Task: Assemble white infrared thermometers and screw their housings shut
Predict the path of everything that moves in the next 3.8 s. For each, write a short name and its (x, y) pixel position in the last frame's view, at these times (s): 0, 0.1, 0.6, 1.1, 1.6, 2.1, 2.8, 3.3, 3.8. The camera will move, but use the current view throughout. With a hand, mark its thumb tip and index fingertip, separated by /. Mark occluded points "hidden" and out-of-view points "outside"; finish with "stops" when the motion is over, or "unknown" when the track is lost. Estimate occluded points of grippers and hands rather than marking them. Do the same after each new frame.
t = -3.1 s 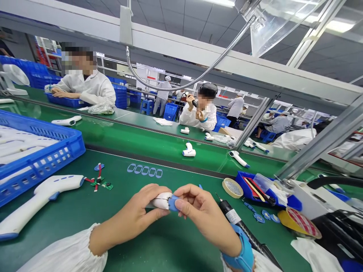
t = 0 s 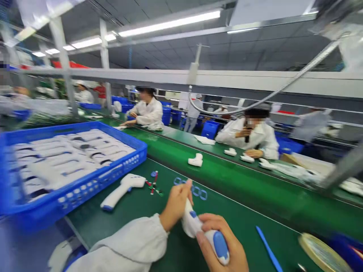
white infrared thermometer: (201, 228) (204, 229) (209, 256) outside stops
left hand: (194, 179)/(194, 202) (196, 180)/(193, 199) (215, 207)/(204, 219) (245, 238)/(230, 237) (341, 263)/(330, 252) (348, 256)/(334, 250) (331, 246)/(335, 244) outside outside
right hand: (206, 238)/(206, 233) (212, 245)/(212, 233) outside outside unknown

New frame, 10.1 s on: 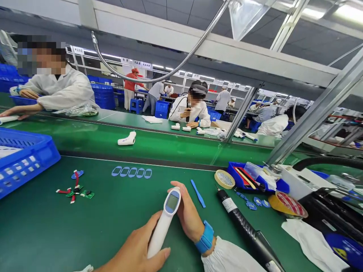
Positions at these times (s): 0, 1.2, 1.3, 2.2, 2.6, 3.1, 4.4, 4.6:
white infrared thermometer: (163, 222) (166, 229) (162, 227) (160, 206) (146, 198) (148, 200) (143, 202) (142, 203)
blue plastic pry tool: (198, 193) (198, 193) (198, 193) (189, 191) (187, 202) (183, 212) (171, 210) (171, 210)
blue battery cap: hidden hidden hidden (179, 225) (178, 211) (177, 217) hidden hidden
left hand: (167, 251)/(170, 214) (175, 267)/(170, 219) (173, 256)/(172, 226) (167, 235)/(173, 207) (165, 213)/(171, 199) (165, 218)/(170, 205) (165, 220)/(168, 210) (164, 220)/(167, 209)
right hand: (182, 184)/(171, 184) (176, 186)/(166, 188) (175, 187)/(167, 185) (189, 192)/(191, 196) (188, 200)/(184, 202) (181, 211)/(177, 214) (171, 209)/(171, 211) (175, 208)/(175, 212)

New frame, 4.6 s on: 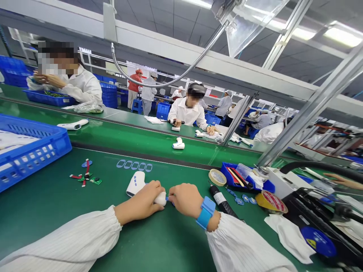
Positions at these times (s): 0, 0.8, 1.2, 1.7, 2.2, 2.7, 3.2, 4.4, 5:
white infrared thermometer: (144, 190) (145, 197) (142, 200) (141, 202) (139, 204) (125, 197) (129, 196) (133, 213) (136, 214)
blue plastic pry tool: (168, 199) (192, 187) stops
white housing half shell: hidden hidden hidden hidden hidden (149, 204) (142, 194) stops
left hand: (163, 205)/(165, 196) (153, 202)/(154, 186) (139, 215)/(144, 184) unknown
right hand: (172, 196)/(172, 200) (148, 207)/(148, 189) (142, 204)/(143, 196) unknown

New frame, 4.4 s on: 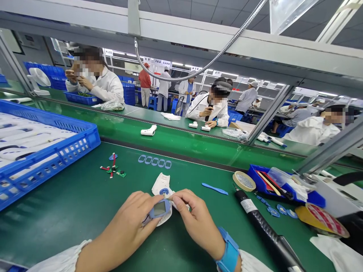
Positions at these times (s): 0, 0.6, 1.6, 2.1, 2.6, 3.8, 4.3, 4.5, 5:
white infrared thermometer: (158, 211) (160, 212) (159, 211) (157, 209) (156, 211) (144, 206) (155, 216) (152, 223) (157, 225)
left hand: (159, 214)/(166, 199) (158, 216)/(169, 201) (161, 215)/(167, 200) (159, 213)/(165, 198) (160, 213)/(166, 199) (134, 218)/(145, 192) (134, 215)/(135, 198) (148, 209)/(156, 196) (158, 215)/(168, 200)
right hand: (174, 197)/(169, 205) (172, 205)/(167, 212) (174, 203)/(170, 209) (190, 193)/(186, 207) (173, 200)/(172, 207) (153, 228)/(160, 209) (164, 225)/(165, 209) (162, 227)/(163, 209) (168, 228)/(161, 234)

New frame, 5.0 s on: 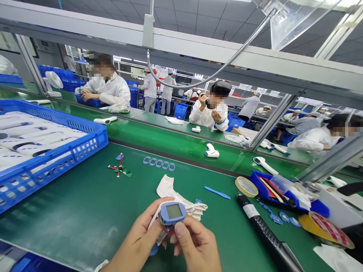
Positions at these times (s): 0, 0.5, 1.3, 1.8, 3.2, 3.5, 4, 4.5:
white infrared thermometer: (164, 221) (163, 222) (158, 220) (158, 222) (170, 191) (170, 192) (167, 194) (175, 198)
white housing half shell: (176, 196) (176, 196) (176, 196) (176, 196) (167, 190) (167, 188) (164, 189) (175, 193)
left hand: (166, 211)/(174, 199) (166, 210)/(175, 200) (165, 198)/(170, 198) (168, 213)/(167, 205) (164, 173)/(172, 176) (170, 191)/(173, 178) (170, 203)/(171, 168) (167, 204)/(175, 188)
right hand: (177, 223)/(168, 230) (174, 219)/(171, 242) (180, 227)/(175, 220) (177, 235)/(176, 216) (189, 198)/(180, 201) (188, 198)/(181, 201) (186, 199)/(189, 188) (183, 200)/(181, 189)

